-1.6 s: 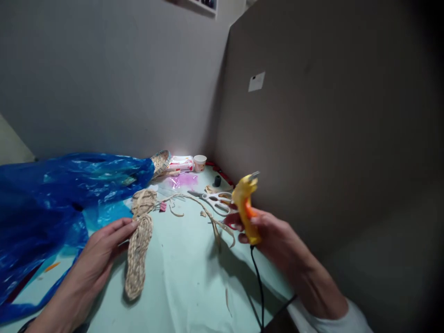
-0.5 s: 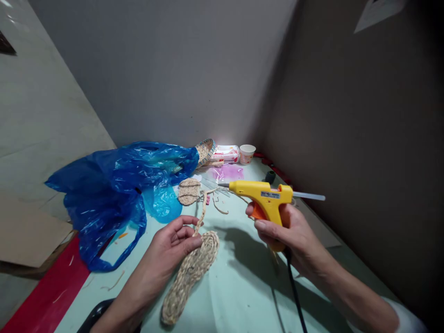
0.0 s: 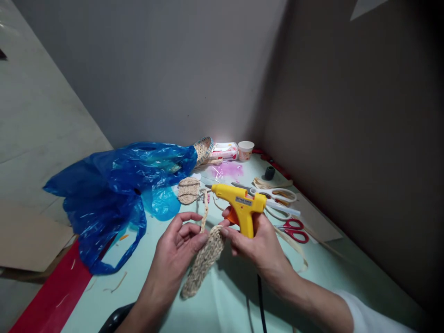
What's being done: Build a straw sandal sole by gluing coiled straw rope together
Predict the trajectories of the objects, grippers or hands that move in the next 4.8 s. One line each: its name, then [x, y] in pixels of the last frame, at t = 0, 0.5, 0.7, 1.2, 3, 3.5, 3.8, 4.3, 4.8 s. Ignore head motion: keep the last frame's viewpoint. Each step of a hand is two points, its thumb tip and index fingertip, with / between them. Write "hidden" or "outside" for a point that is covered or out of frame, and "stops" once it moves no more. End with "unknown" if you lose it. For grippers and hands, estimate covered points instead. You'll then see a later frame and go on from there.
yellow hot glue gun: [243, 203] [261, 198] [271, 200] [254, 227] hidden hidden [255, 225] [255, 222] [258, 219]
coiled straw rope sandal sole: [205, 259] [197, 254] [187, 241] [179, 246] [185, 243] [185, 244] [185, 242] stops
left hand: [211, 229]/[200, 219] [206, 241]/[201, 243] [189, 236]/[189, 239] [190, 236]/[195, 237] [188, 236]/[191, 241] [186, 237]/[190, 242] [185, 236]/[190, 242] stops
right hand: [215, 230]/[226, 215] [248, 211]/[242, 210] [268, 215]/[255, 231] [256, 253]/[250, 260] unknown

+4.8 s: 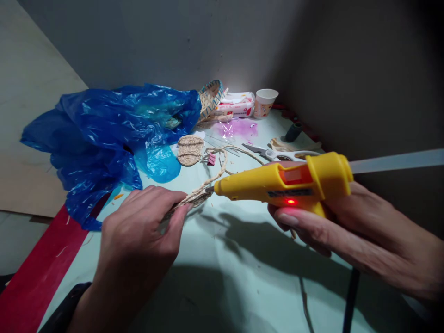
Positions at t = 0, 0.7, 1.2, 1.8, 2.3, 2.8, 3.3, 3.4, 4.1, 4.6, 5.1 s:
yellow hot glue gun: [289, 184] [290, 181] [289, 182] [292, 181] [292, 181] [279, 171] [269, 189] [262, 196] [254, 219] [260, 225] [260, 225]
coiled straw rope sandal sole: [183, 203] [181, 203] [184, 204] [182, 202] [180, 203] [167, 192] [159, 199] [160, 200] [175, 210] [205, 222] [204, 241]
left hand: [183, 199]/[188, 204] [178, 199]/[181, 200] [191, 205]/[188, 202] [187, 202]/[185, 201] [185, 203]/[182, 201] [175, 182]/[169, 181] [167, 173]/[158, 160] [167, 173]/[158, 160] [179, 182]/[172, 164] [207, 201]/[205, 175] [195, 196]/[202, 188]
right hand: [284, 218]/[281, 227] [284, 215]/[300, 236] [305, 216]/[287, 227] [300, 216]/[293, 229] [298, 216]/[295, 231] [271, 164]/[254, 202] [255, 199]/[255, 217] [251, 201]/[247, 230] [256, 198]/[266, 210] [225, 186]/[226, 197] [221, 201]/[225, 209]

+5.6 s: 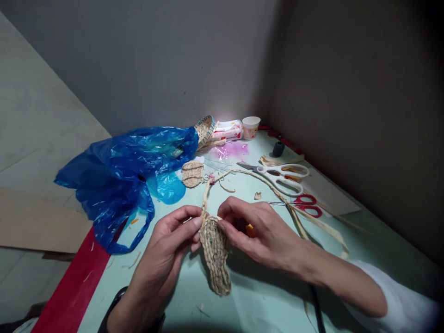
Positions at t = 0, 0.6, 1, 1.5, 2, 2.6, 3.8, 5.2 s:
coiled straw rope sandal sole: [215, 254] [216, 257] [215, 257] [216, 258] [216, 262] [219, 257] [215, 236] [217, 246]
left hand: [210, 218]/[207, 213] [210, 221]/[204, 214] [210, 219]/[204, 214] [213, 218]/[205, 216] [212, 214]/[204, 215] [218, 219]/[208, 217] [212, 211]/[212, 207] [220, 214]/[225, 225]
right hand: [219, 224]/[223, 229] [223, 228]/[226, 233] [221, 231]/[226, 235] [224, 228]/[228, 232] [224, 226]/[228, 229] [221, 222]/[227, 227] [229, 202]/[223, 199] [226, 208]/[220, 204]

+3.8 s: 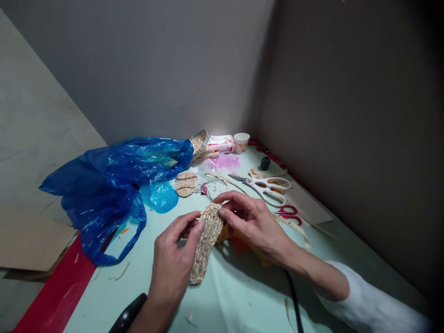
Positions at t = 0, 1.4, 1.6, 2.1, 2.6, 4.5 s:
coiled straw rope sandal sole: [205, 243] [208, 252] [208, 255] [207, 261] [198, 259] [188, 249]
left hand: [204, 220]/[204, 216] [211, 221]/[215, 232] [210, 220]/[211, 223] [208, 223]/[209, 220] [194, 219]/[195, 217] [186, 225]/[196, 224]
right hand: [219, 211]/[214, 208] [216, 216]/[211, 213] [215, 221]/[208, 218] [212, 225]/[201, 212] [228, 200]/[220, 190] unknown

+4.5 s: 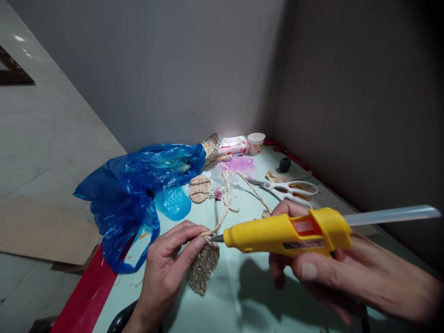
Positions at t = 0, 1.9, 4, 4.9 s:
left hand: [202, 237]/[211, 236] [204, 239]/[215, 239] [201, 233]/[205, 226] [200, 231]/[200, 224]

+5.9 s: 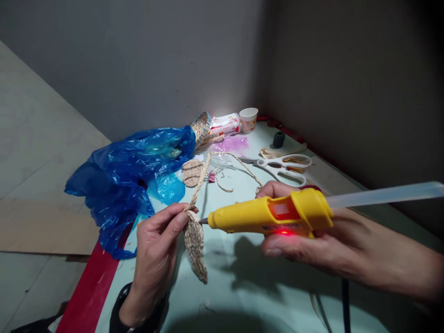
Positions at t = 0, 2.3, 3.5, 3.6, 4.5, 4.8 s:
yellow hot glue gun: [281, 215] hidden [263, 211] [263, 211] [242, 229] [242, 229]
coiled straw rope sandal sole: [195, 244] [189, 250] [185, 241] [185, 240] [191, 259] [191, 254]

